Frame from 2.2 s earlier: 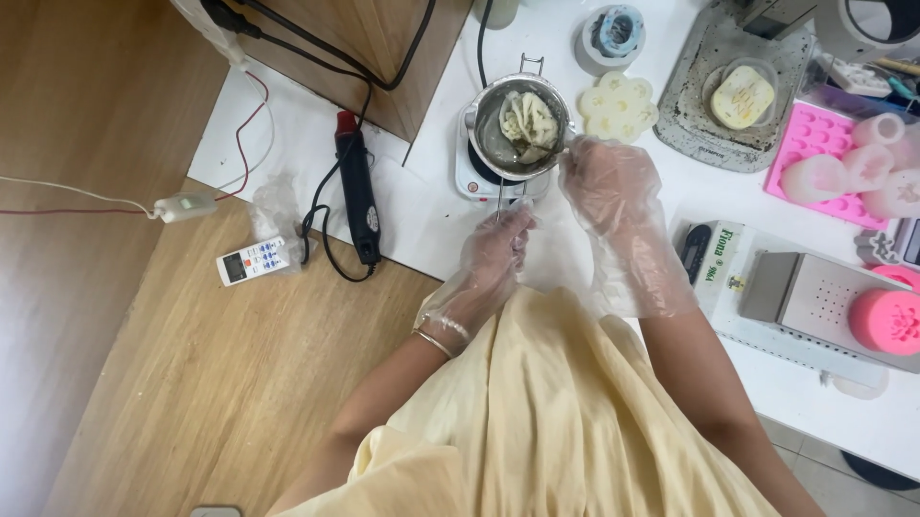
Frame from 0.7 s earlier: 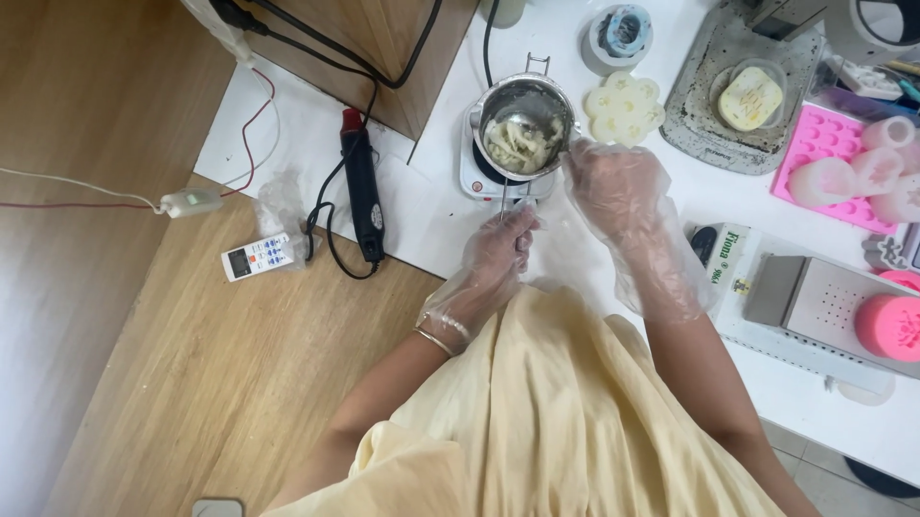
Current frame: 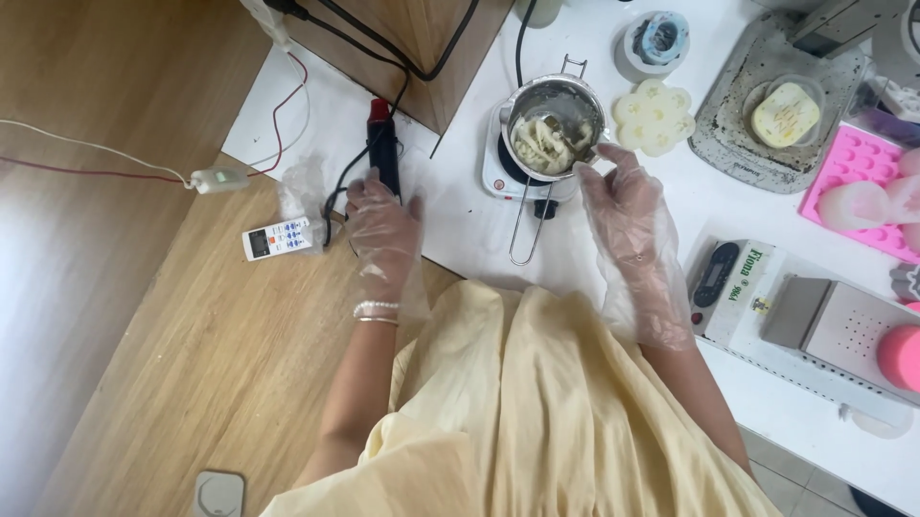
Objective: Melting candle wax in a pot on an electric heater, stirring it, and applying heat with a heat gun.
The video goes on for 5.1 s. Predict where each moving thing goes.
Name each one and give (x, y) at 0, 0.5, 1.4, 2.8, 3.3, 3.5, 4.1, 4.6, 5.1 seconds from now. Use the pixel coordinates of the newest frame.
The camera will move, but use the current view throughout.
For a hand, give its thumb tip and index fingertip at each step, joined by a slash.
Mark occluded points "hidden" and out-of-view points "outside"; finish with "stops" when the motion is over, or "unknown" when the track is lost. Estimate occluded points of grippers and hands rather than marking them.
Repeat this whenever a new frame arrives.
black heat gun with red nozzle: (384, 172) (384, 182) (455, 179) (512, 138) (523, 169) (527, 183) (537, 203) (541, 171) (503, 142)
left hand: (421, 194)/(369, 180) (405, 184)/(401, 187) (415, 163)/(487, 196) (541, 149)/(510, 140) (556, 184)/(526, 186) (558, 194)/(514, 206) (570, 187)/(525, 217) (519, 184)/(553, 140) (527, 160)/(516, 115)
right hand: (583, 173)/(600, 151) (624, 180)/(635, 162) (655, 192)/(658, 178) (541, 282)/(536, 185) (502, 266)/(504, 227) (506, 263)/(504, 237) (521, 242)/(494, 264) (542, 192)/(500, 200) (609, 183)/(638, 171)

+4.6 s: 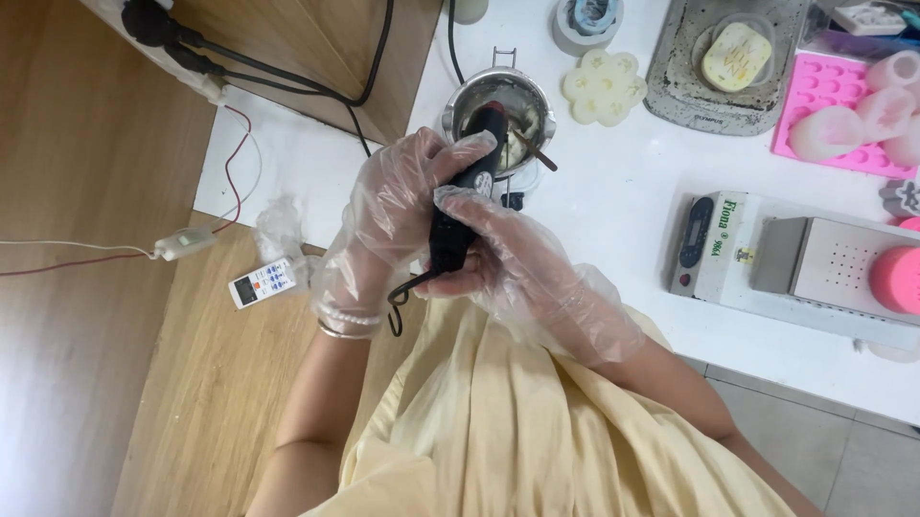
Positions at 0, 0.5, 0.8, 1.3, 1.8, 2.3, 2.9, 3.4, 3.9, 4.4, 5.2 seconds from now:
black heat gun with red nozzle: (467, 180) (434, 152) (445, 141) (448, 137) (447, 135) (440, 134) (437, 131) (437, 129) (446, 129) stops
gold stirring spoon: (530, 146) (530, 146) (525, 152) (523, 150) (538, 136) (530, 144) (530, 143) (534, 139) (538, 148) (561, 155) (533, 154)
left hand: (465, 189)/(484, 141) (468, 162)/(446, 120) (481, 149)/(456, 105) (484, 144)/(459, 101) (487, 145)/(462, 101) (481, 141)/(449, 102) (479, 135)/(443, 99) (477, 134)/(440, 100) (487, 134)/(456, 97) stops
right hand: (470, 201)/(437, 214) (559, 170)/(588, 150) (529, 179)/(550, 150) (538, 176)/(539, 170) (557, 152)/(560, 172) (550, 164)/(548, 165) (558, 175)/(550, 148) (555, 167)/(550, 150) (557, 172)/(559, 190) (572, 190)/(583, 206) (520, 195)/(529, 187)

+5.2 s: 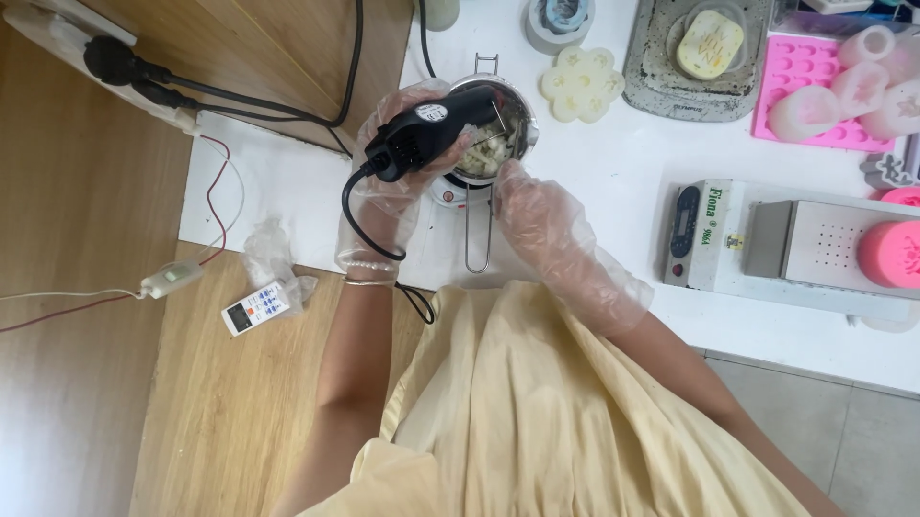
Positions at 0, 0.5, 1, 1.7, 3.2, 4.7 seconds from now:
gold stirring spoon: (515, 148) (501, 152) (504, 159) (492, 151) (500, 149) (483, 171)
right hand: (505, 190)/(514, 181) (501, 185)/(502, 187) (502, 193)/(512, 188) (507, 181)/(514, 163) (507, 197)/(519, 192) (494, 209)/(501, 187)

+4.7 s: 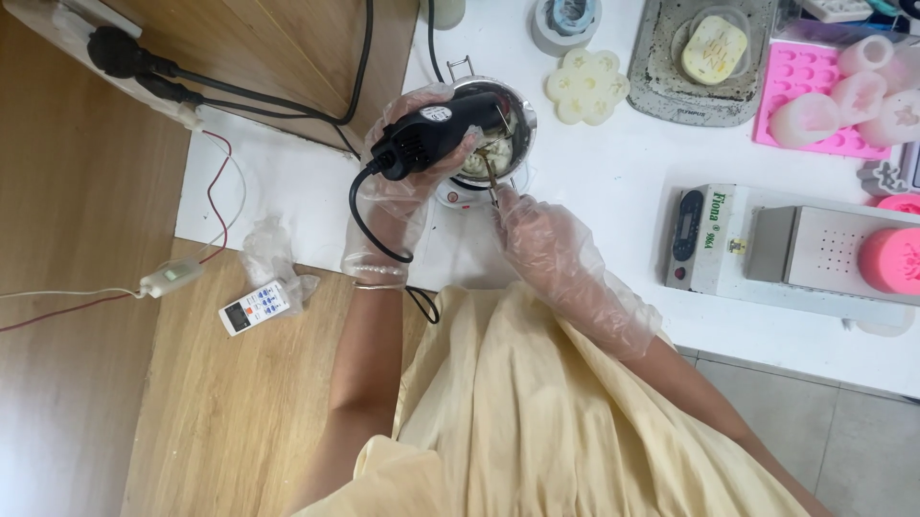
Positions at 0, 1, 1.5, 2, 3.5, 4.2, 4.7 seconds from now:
black heat gun with red nozzle: (436, 131) (432, 133) (442, 136) (442, 145) (449, 163) stops
gold stirring spoon: (490, 172) (498, 190) stops
left hand: (477, 138)/(443, 99) (473, 140)/(438, 105) (484, 148)/(471, 128) (485, 152)/(453, 115) (489, 168)/(458, 131) (476, 166)/(443, 131) (479, 173)/(452, 134)
right hand: (498, 211)/(506, 190) (520, 229)/(511, 228) (506, 232)/(502, 228) (503, 237)/(501, 233) (498, 241)/(494, 237) stops

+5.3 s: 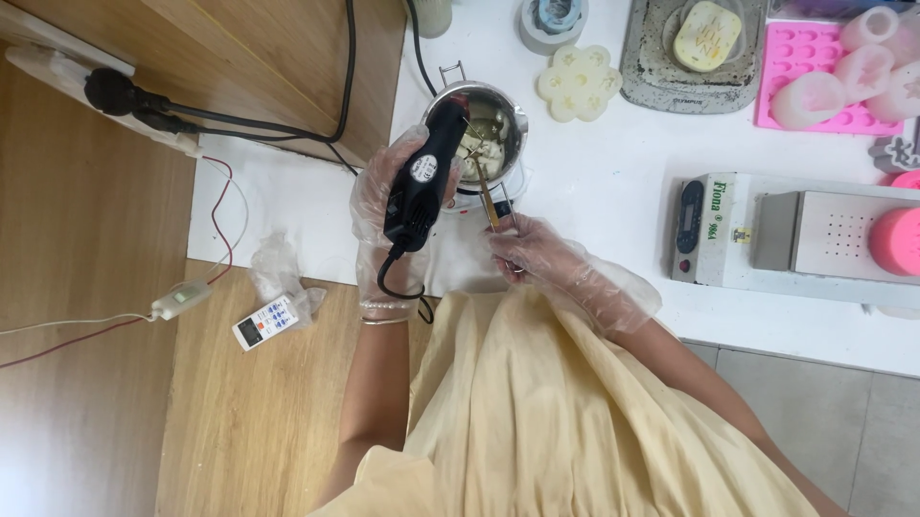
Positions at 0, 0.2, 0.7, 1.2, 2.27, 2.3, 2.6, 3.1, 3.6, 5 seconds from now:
left hand: (413, 166)/(427, 146) (457, 172)/(430, 139) (459, 166)/(425, 139) (457, 163)/(421, 137) (449, 167)/(419, 135) (447, 164)/(415, 134) (452, 168)/(429, 127) (452, 173)/(423, 134) (445, 176)/(418, 139) (474, 163)/(438, 133)

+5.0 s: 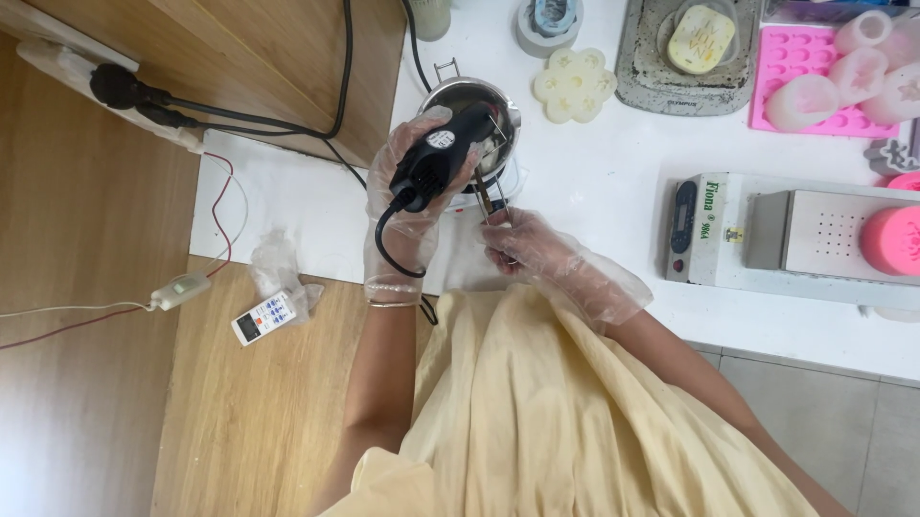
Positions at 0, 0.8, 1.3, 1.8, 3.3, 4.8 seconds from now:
black heat gun with red nozzle: (443, 154) (448, 151) (449, 148) (449, 146) (389, 135) (450, 58)
left hand: (478, 154)/(443, 123) (483, 154)/(448, 123) (488, 153)/(455, 122) (487, 149)/(451, 119) (430, 126)/(386, 106) (476, 82)/(443, 63)

